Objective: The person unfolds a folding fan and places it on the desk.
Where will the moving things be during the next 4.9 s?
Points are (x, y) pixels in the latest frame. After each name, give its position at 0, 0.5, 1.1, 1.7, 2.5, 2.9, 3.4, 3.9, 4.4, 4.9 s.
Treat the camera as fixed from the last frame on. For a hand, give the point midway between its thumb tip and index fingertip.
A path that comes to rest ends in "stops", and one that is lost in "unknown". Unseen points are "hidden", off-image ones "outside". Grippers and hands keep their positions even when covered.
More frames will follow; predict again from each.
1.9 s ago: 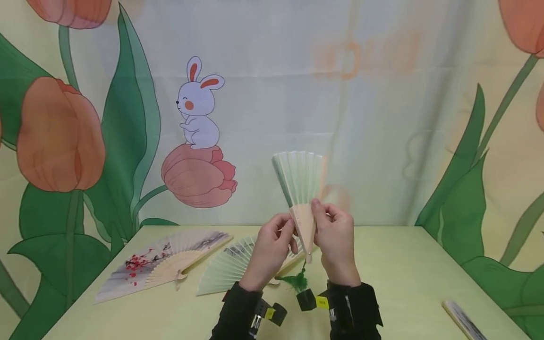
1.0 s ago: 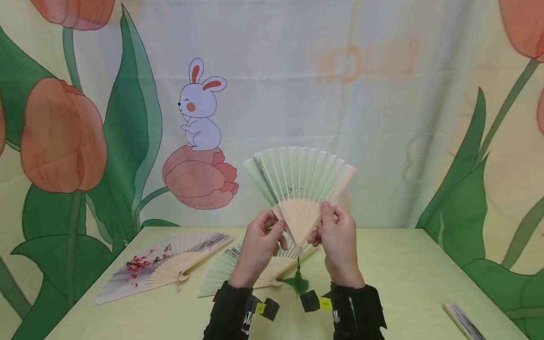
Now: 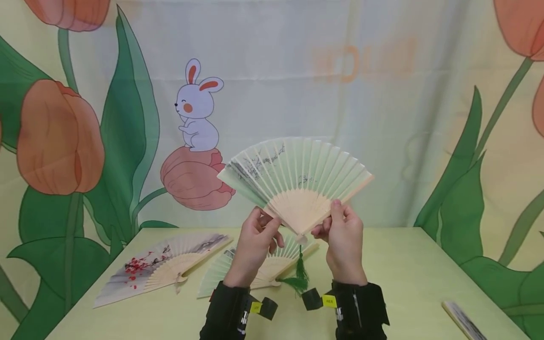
green folding fan with tassel: (297, 183) (299, 179) (299, 176) (305, 173) (313, 183) (331, 199) (344, 235) (360, 258) (358, 270) (355, 269)
left hand: (280, 213) (281, 213) (281, 213) (287, 216) (285, 211) (273, 220) (296, 267) (323, 304) (324, 320) (324, 321)
right hand: (329, 204) (335, 202) (337, 203) (346, 203) (357, 204) (369, 217) (374, 239) (389, 248) (383, 254) (384, 254)

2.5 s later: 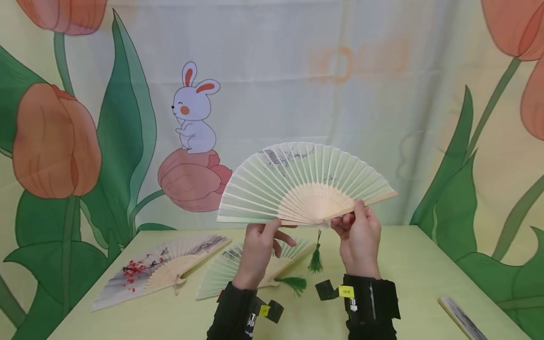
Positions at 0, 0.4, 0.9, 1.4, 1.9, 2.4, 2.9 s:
green folding fan with tassel: (309, 182) (329, 197) (345, 233) (362, 255) (362, 265) stops
left hand: (282, 211) (271, 220) (295, 266) (321, 303) (323, 318) stops
right hand: (353, 203) (365, 216) (371, 238) (386, 246) (381, 252) (382, 252) (386, 253)

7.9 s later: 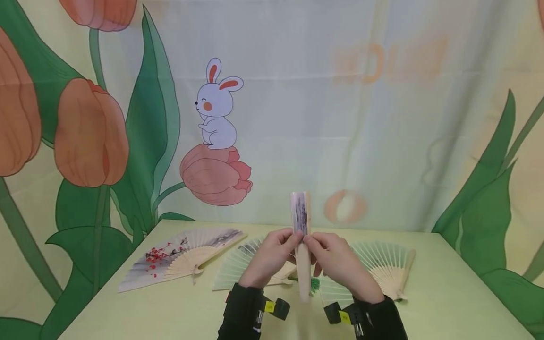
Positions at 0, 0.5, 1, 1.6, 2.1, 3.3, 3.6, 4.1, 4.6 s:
white folding fan with blossoms and butterflies: (302, 241) (308, 234) (308, 223) (308, 213) (308, 205) (316, 187) (317, 183) (322, 176) (325, 174)
left hand: (303, 234) (305, 235) (296, 225) (284, 222) (277, 216) (270, 210) (270, 209) (271, 209) (274, 209)
right hand: (301, 241) (311, 235) (319, 225) (328, 219) (339, 215) (357, 209) (359, 208) (365, 207) (370, 208)

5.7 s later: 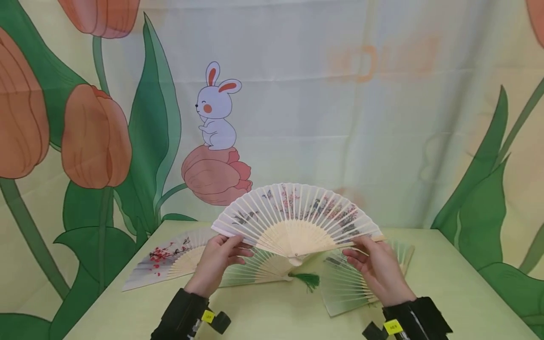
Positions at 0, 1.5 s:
white folding fan with blossoms and butterflies: (296, 219) (257, 328)
left hand: (246, 232) outside
right hand: (351, 231) (337, 331)

